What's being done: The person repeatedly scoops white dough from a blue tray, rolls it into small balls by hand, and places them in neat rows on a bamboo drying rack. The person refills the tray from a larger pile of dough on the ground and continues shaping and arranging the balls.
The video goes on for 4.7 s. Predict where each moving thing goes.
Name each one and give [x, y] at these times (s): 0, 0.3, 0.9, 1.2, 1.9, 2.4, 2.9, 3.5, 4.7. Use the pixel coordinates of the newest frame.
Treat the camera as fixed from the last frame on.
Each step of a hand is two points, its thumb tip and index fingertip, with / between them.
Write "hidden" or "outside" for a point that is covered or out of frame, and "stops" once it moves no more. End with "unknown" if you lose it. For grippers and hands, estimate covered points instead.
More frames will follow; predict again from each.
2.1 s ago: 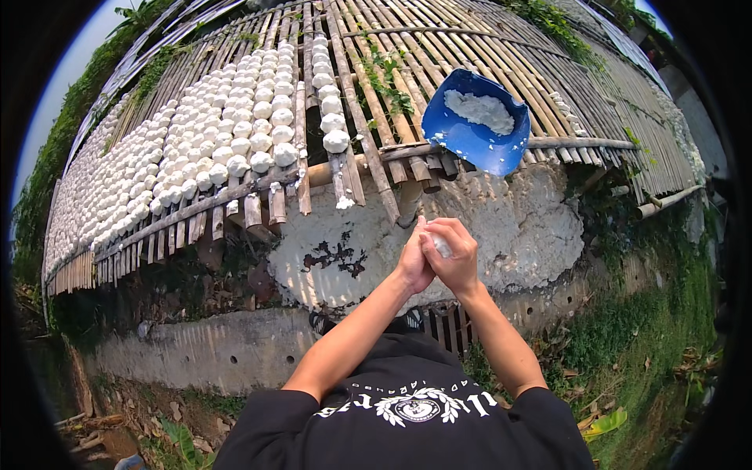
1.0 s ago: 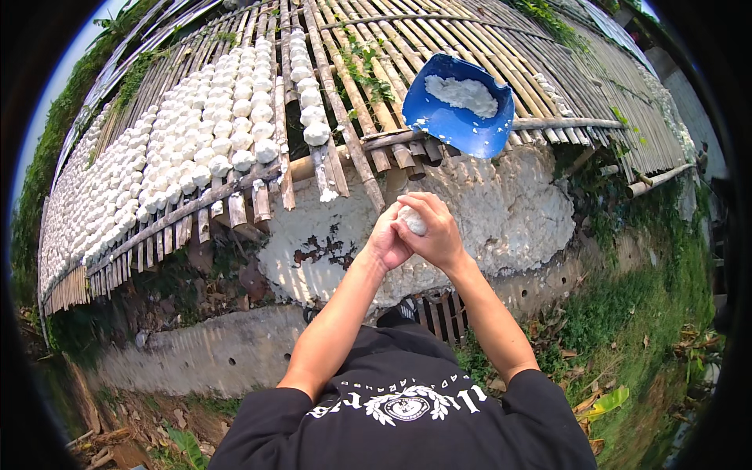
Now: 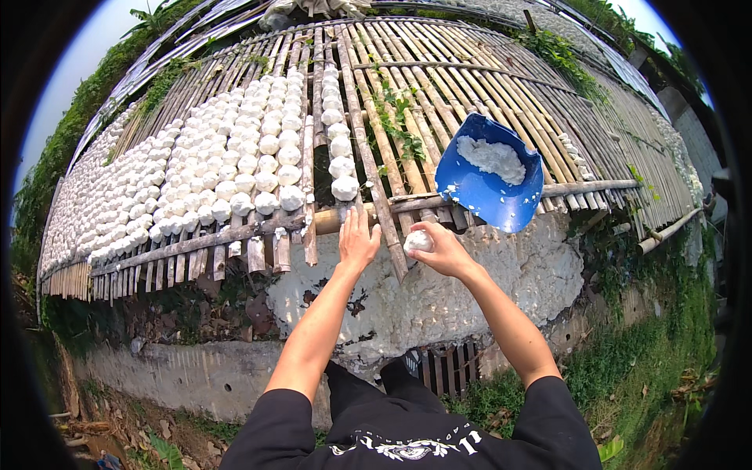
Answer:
white dough ball: [418, 243] [395, 195] [384, 183] stops
white dough ball: hidden hidden hidden hidden hidden [453, 159] [467, 170] [463, 207] [470, 280]
left hand: [378, 226]/[362, 211] [376, 240]/[361, 218] [373, 246]/[360, 221] [368, 250]/[355, 224] [417, 213]/[415, 193] [430, 181]/[432, 171] [435, 177]/[427, 166] [452, 177]/[476, 182] [472, 258]/[464, 240]
right hand: [410, 253]/[414, 229] [389, 204]/[393, 184] [388, 185]/[391, 166] [481, 156]/[484, 146] [452, 154]/[459, 145] [448, 166]/[453, 153] [467, 180]/[466, 170] [460, 226]/[456, 203] [488, 258]/[464, 259]

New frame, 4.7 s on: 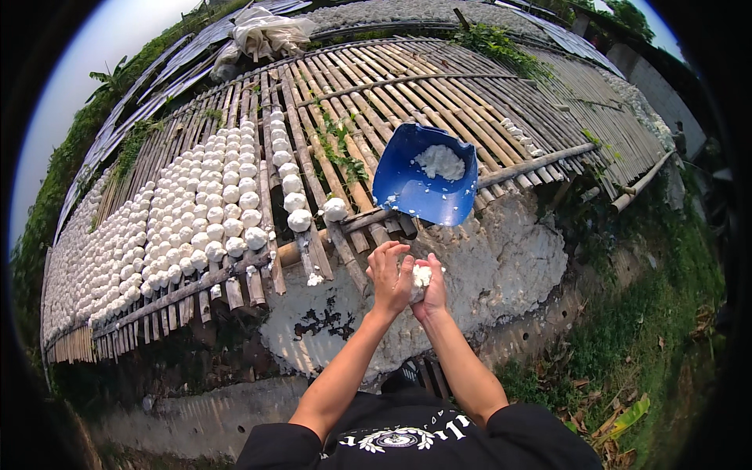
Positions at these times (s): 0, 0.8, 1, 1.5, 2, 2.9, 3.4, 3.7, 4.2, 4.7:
white dough ball: [421, 278] [384, 306] [384, 303] [387, 304] [383, 304] [380, 302] [380, 307] [377, 299] [376, 303] [373, 306]
left hand: [412, 257]/[405, 243] [365, 281]/[399, 283] [376, 286]/[403, 281] [373, 284]/[400, 279] [367, 284]/[397, 282] [366, 281]/[391, 279] [364, 286]/[387, 283] [363, 283]/[385, 272] [361, 280]/[389, 270] [361, 282]/[384, 280]
right hand: [436, 254]/[413, 261] [370, 316]/[372, 290] [372, 305]/[378, 285] [367, 312]/[371, 287] [366, 314]/[373, 283] [364, 315]/[366, 292] [366, 315]/[373, 300] [365, 307]/[378, 286] [365, 312]/[365, 288] [360, 323]/[351, 305]

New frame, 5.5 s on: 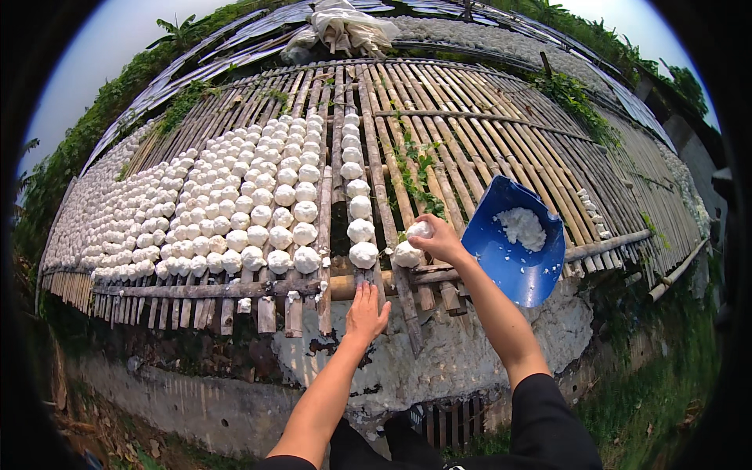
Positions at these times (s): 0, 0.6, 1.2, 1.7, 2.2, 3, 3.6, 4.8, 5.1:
white dough ball: [419, 233] [398, 237] [405, 230] stops
white dough ball: hidden hidden hidden hidden [503, 221] [509, 248] [474, 318] [436, 374] [448, 374]
left hand: [389, 305]/[372, 285] [382, 311]/[369, 289] [375, 315]/[362, 290] [444, 242]/[448, 231] [447, 257]/[451, 239] [463, 254]/[463, 255] [459, 294]/[478, 290] [420, 338]/[458, 338] [435, 342]/[468, 342]
right hand: [409, 239]/[417, 223] [380, 236]/[389, 218] [497, 233]/[513, 215] [493, 230]/[500, 203] [495, 225]/[501, 211] [512, 233]/[500, 237] [472, 316]/[477, 298] [429, 373]/[435, 353] [431, 380]/[434, 360]

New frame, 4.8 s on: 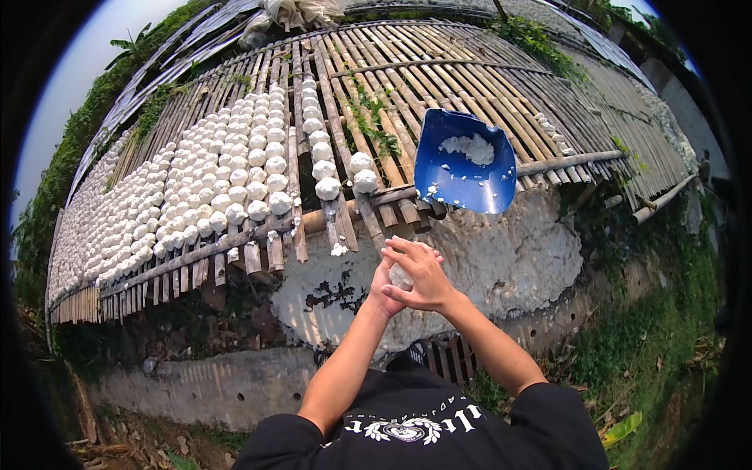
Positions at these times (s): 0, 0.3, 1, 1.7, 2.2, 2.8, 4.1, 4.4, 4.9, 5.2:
white dough ball: [401, 276] [411, 274] [411, 274] [404, 272] [403, 284] [408, 278] [391, 292] [396, 291] [422, 233] [431, 224]
left hand: [382, 247]/[419, 244] [395, 246]/[428, 246] [388, 249]/[425, 244] [383, 249]/[421, 245] [386, 247]/[428, 246] [385, 252]/[425, 248] [374, 266]/[393, 272] [382, 268]/[399, 272] [408, 212]/[422, 216] [419, 202]/[433, 203]
right hand: [390, 271]/[390, 249] [392, 277]/[392, 259] [392, 276]/[396, 256] [389, 281]/[397, 255] [390, 286]/[389, 273] [392, 283]/[396, 264] [469, 159]/[477, 149] [468, 162]/[466, 164] [468, 171]/[475, 167] [439, 217]/[434, 206]

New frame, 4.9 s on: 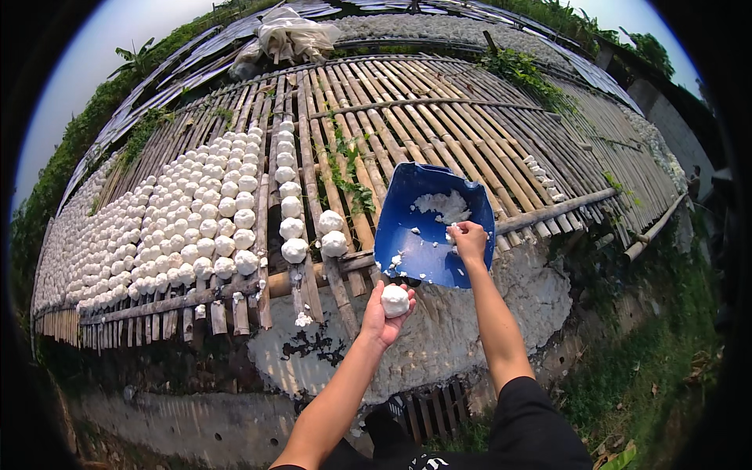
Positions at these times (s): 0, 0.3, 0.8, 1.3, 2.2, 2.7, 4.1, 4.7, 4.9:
white dough ball: [395, 300] [403, 293] [404, 303] [376, 326] [361, 324] [337, 269] [334, 243] stops
white dough lump: hidden hidden hidden hidden hidden hidden [439, 205] [425, 212] [420, 221]
left hand: [379, 280]/[394, 284] [390, 270]/[406, 270] [386, 291]/[412, 282] [368, 299]/[400, 292] [351, 296]/[381, 292] [297, 269]/[303, 275] [283, 282]/[279, 282] [399, 270]/[385, 242] [397, 272]/[382, 244]
right hand: [448, 229]/[457, 223] [410, 292]/[405, 279] [387, 299]/[395, 289] [362, 324]/[371, 294] [345, 325]/[342, 306] [328, 276]/[329, 258] [416, 200]/[440, 190] [407, 216]/[416, 202] [410, 224]/[415, 212]

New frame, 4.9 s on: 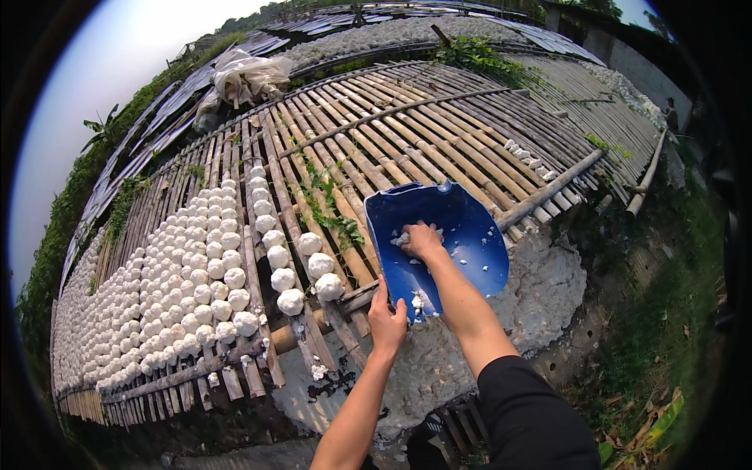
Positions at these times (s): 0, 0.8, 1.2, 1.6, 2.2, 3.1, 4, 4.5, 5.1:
white dough lump: [414, 239] [409, 335] [403, 358] [385, 343] [399, 349] [391, 362] [386, 384] [382, 383] [375, 385]
left hand: [400, 301]/[379, 276] [384, 307]/[423, 307] [394, 335]/[403, 337] [369, 325]/[384, 324] [402, 335]/[407, 333] [371, 341]/[398, 333] [376, 358]/[406, 354] [357, 361]/[393, 351] [358, 358]/[388, 354]
right hand: [404, 245]/[406, 231] [405, 344]/[405, 320] [410, 364]/[403, 349] [423, 267]/[425, 258] [414, 349]/[410, 338] [384, 373]/[378, 343] [368, 390]/[369, 367] [368, 394]/[371, 371] [359, 396]/[356, 371]

